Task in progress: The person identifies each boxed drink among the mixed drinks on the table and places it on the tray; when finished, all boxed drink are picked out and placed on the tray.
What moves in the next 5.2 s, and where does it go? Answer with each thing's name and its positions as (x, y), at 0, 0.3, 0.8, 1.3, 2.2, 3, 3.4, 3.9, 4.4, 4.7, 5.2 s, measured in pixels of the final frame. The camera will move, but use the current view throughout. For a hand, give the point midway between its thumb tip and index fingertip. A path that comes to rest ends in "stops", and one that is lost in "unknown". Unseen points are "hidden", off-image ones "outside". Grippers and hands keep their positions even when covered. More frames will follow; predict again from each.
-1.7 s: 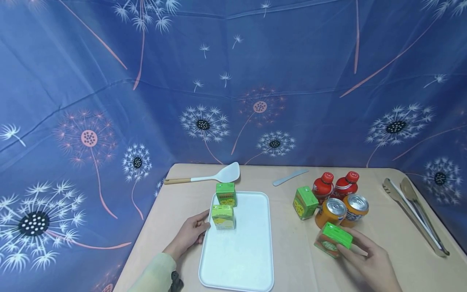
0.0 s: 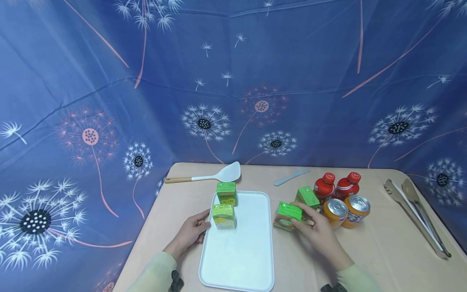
green and red drink carton: (288, 217) (281, 211) (271, 204) (263, 201) (256, 196) stops
right hand: (296, 213) (289, 207) (277, 199) (269, 195) (262, 191) (261, 188) (263, 188) (268, 191) (292, 191) (305, 191) (317, 194)

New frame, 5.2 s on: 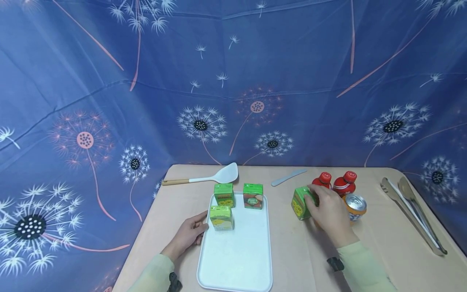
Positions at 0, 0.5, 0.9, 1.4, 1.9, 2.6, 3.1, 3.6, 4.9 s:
green and yellow drink carton: (303, 203) (303, 203) (303, 203) (303, 203) (303, 203) (301, 199) (297, 194) (292, 196) (265, 213)
right hand: (314, 193) (312, 198) (311, 200) (312, 201) (313, 201) (311, 195) (306, 192) (302, 192) (272, 209)

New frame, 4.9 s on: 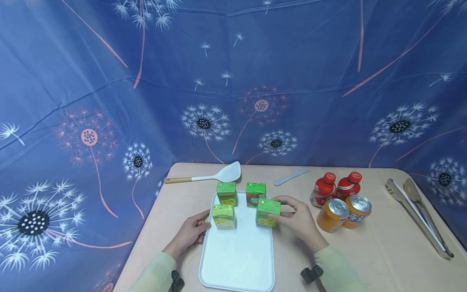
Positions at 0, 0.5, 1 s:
green and yellow drink carton: (268, 213) (258, 215) (255, 215)
right hand: (275, 209) (264, 211) (261, 211)

